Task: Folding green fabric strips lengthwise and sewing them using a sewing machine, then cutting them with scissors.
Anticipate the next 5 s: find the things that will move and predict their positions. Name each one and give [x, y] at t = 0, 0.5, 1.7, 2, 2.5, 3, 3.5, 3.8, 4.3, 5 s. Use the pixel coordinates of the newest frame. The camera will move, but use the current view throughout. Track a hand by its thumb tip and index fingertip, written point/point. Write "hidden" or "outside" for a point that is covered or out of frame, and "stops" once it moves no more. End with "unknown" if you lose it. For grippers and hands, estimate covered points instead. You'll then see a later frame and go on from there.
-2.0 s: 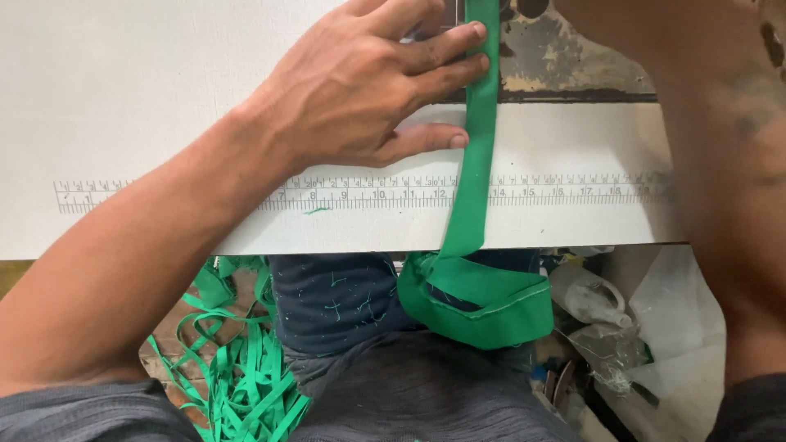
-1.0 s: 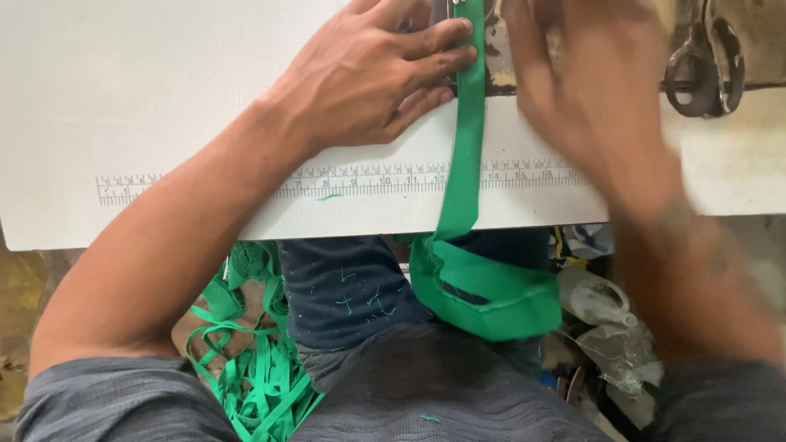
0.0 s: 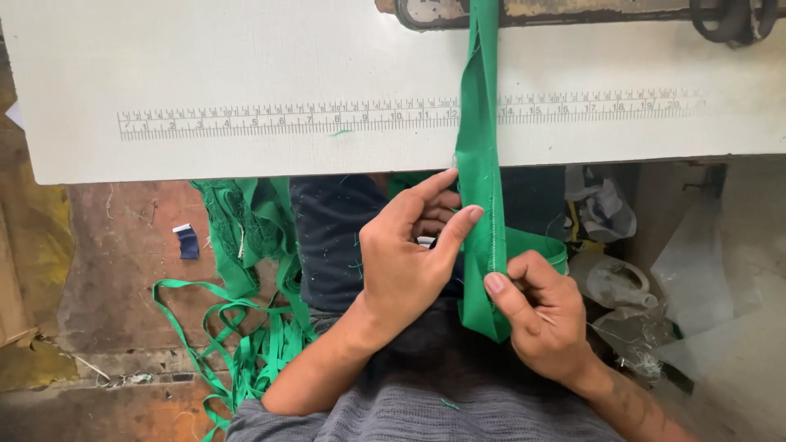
long green fabric strip: [480, 172] [475, 156] [484, 166] [477, 154] [479, 142] [478, 120] [481, 85] [478, 83] [506, 82] [471, 151]
left hand: [472, 211]/[454, 174] [457, 213]/[463, 187] [463, 111]/[471, 79] [469, 132]/[479, 86] [473, 138]/[473, 85] [465, 140]/[475, 91] [457, 102]/[472, 55] [458, 50]/[470, 12] [511, 183]/[468, 146] [471, 203]/[448, 174]
right hand: [495, 277]/[513, 299] [492, 252]/[512, 252] [496, 138]/[465, 104] [478, 207]/[489, 160] [468, 118]/[475, 32] [458, 135]/[472, 36] [464, 103]/outside [474, 66]/outside [543, 108]/[557, 85] [494, 236]/[479, 227]

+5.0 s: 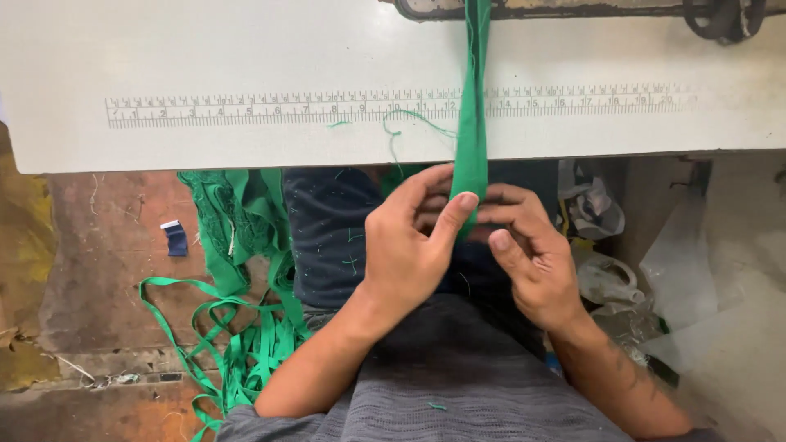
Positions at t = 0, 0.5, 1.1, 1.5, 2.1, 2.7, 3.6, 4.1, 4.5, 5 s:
long green fabric strip: [472, 147] [466, 133] [464, 150] [453, 143] [458, 138] [471, 111] [476, 152] [478, 130] [487, 128] [485, 128]
large black-handled scissors: [725, 15] [725, 15] [700, 98] [680, 168] [554, 271] [679, 17] [690, 28] stops
left hand: [472, 199]/[448, 170] [489, 193]/[442, 176] [430, 116]/[412, 116] [416, 130]/[398, 142] [426, 233]/[399, 233] [498, 152]/[448, 157] [463, 219]/[451, 209] [465, 173]/[442, 150] [469, 162]/[460, 136] [462, 180]/[476, 148]
right hand: [493, 233]/[479, 224] [463, 197]/[457, 183] [700, 51]/[705, 52] [666, 223]/[642, 168] [586, 341]/[574, 262] [641, 61]/[651, 37] [472, 217]/[510, 203] [491, 191]/[523, 171] [515, 188]/[535, 165] [511, 187]/[535, 172]

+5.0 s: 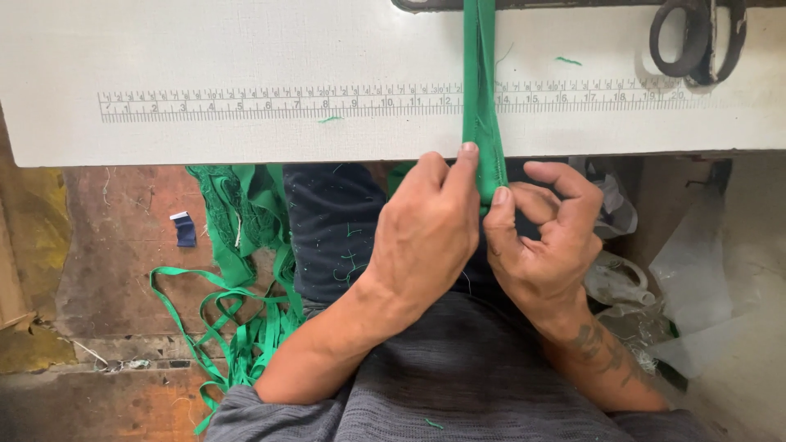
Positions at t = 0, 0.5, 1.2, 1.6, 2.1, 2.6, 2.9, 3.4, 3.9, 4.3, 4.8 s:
long green fabric strip: [481, 123] [484, 103] [482, 90] [482, 88] [488, 74] [486, 66] [486, 69] [487, 32] [481, 32] [482, 104] [474, 115]
left hand: [459, 176]/[473, 143] [473, 167]/[467, 147] [475, 165]/[467, 146] [451, 8]/outside [484, 92]/[474, 23] [488, 113]/[467, 49] [484, 111]/[462, 73] [483, 100]/[459, 51] [488, 57]/outside [453, 183]/[439, 173] [469, 208]/[477, 202]
right hand: [508, 184]/[534, 169] [498, 81]/outside [482, 84]/[462, 39] [485, 89]/[468, 53] [472, 178]/[480, 141] [483, 80]/outside [482, 82]/[476, 5] [488, 57]/outside [511, 16]/outside [469, 206]/[495, 172] [485, 183]/[501, 167]

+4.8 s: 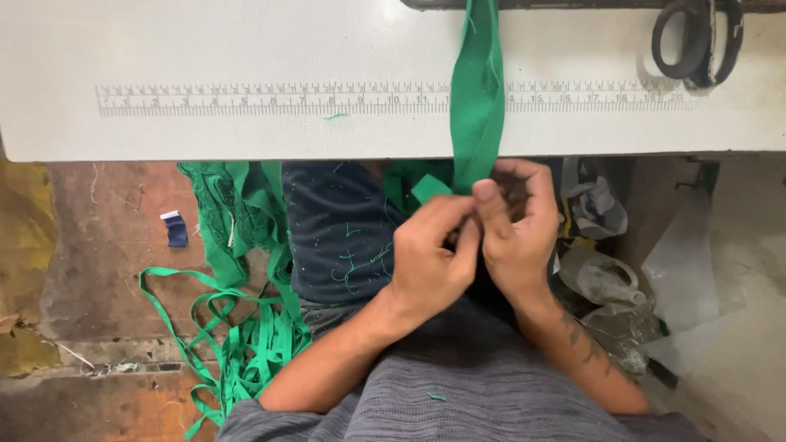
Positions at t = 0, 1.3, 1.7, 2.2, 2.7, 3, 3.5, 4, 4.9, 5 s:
long green fabric strip: [476, 117] [491, 135] [481, 110] [484, 83] [487, 74] [487, 64] [485, 63] [488, 35] [490, 97] [489, 108]
left hand: [471, 209]/[479, 203] [471, 187]/[471, 172] [466, 186]/[465, 182] [461, 107]/[456, 86] [468, 117]/[475, 70] [465, 111]/[471, 70] [465, 148]/[472, 106] [464, 113]/[467, 75] [458, 210]/[437, 174] [472, 230]/[460, 211]
right hand: [486, 184]/[502, 168] [519, 206]/[532, 206] [468, 122]/[469, 71] [475, 138]/[463, 97] [482, 149]/[494, 134] [482, 61]/outside [480, 130]/[474, 44] [485, 97]/[475, 16] [492, 208]/[504, 197] [490, 206]/[501, 188]

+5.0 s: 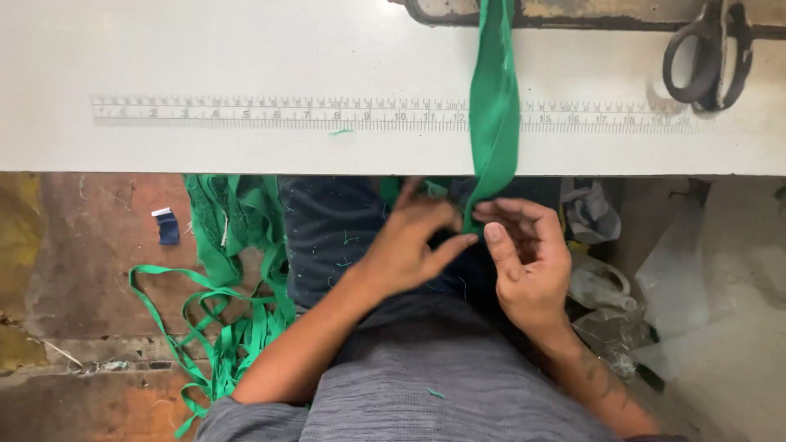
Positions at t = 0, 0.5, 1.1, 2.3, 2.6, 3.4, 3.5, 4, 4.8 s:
long green fabric strip: [494, 123] [492, 156] [491, 151] [495, 111] [491, 123] [494, 99] [494, 97] [494, 56] [483, 116]
left hand: [472, 244]/[460, 224] [474, 213]/[461, 184] [463, 217]/[479, 189] [493, 126]/[481, 86] [490, 143]/[461, 120] [485, 124]/[471, 104] [482, 130]/[469, 116] [487, 107]/[468, 67] [426, 215]/[414, 202]
right hand: [492, 222]/[503, 204] [477, 250]/[524, 208] [526, 245]/[529, 236] [494, 186]/[504, 139] [482, 230]/[501, 206] [482, 126]/[482, 38] [483, 135]/[481, 51] [489, 94]/[480, 13] [484, 227]/[502, 183]

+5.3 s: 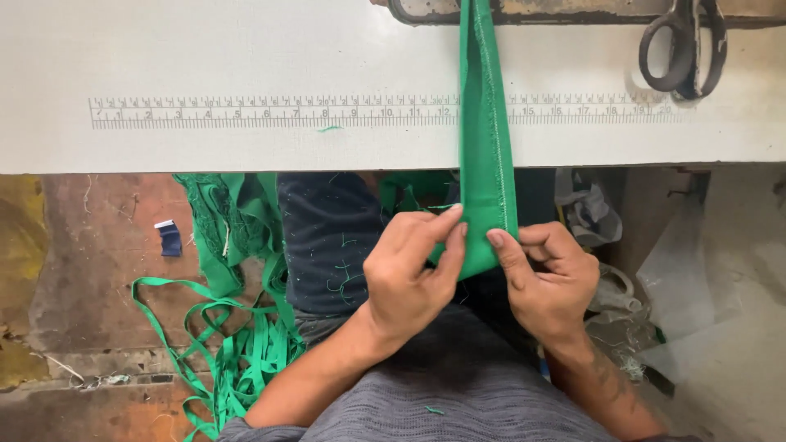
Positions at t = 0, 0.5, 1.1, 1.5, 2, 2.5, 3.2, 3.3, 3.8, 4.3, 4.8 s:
long green fabric strip: [485, 147] [481, 122] [487, 131] [476, 149] [476, 99] [481, 62] [484, 27] [483, 47] [479, 140] [483, 169] [477, 150]
left hand: [459, 222]/[460, 209] [463, 226]/[465, 201] [460, 145]/[461, 115] [482, 136]/[469, 79] [466, 134]/[460, 88] [466, 126]/[465, 104] [475, 46]/[463, 20] [479, 48]/[465, 7] [447, 219]/[437, 192] [461, 220]/[444, 187] [455, 224]/[466, 208]
right hand: [496, 234]/[505, 240] [484, 187]/[485, 138] [490, 199]/[468, 150] [466, 275]/[459, 227] [473, 80]/outside [480, 133]/[470, 69] [492, 42]/outside [494, 32]/outside [463, 219]/[486, 185] [491, 239]/[509, 252] [483, 213]/[519, 181]

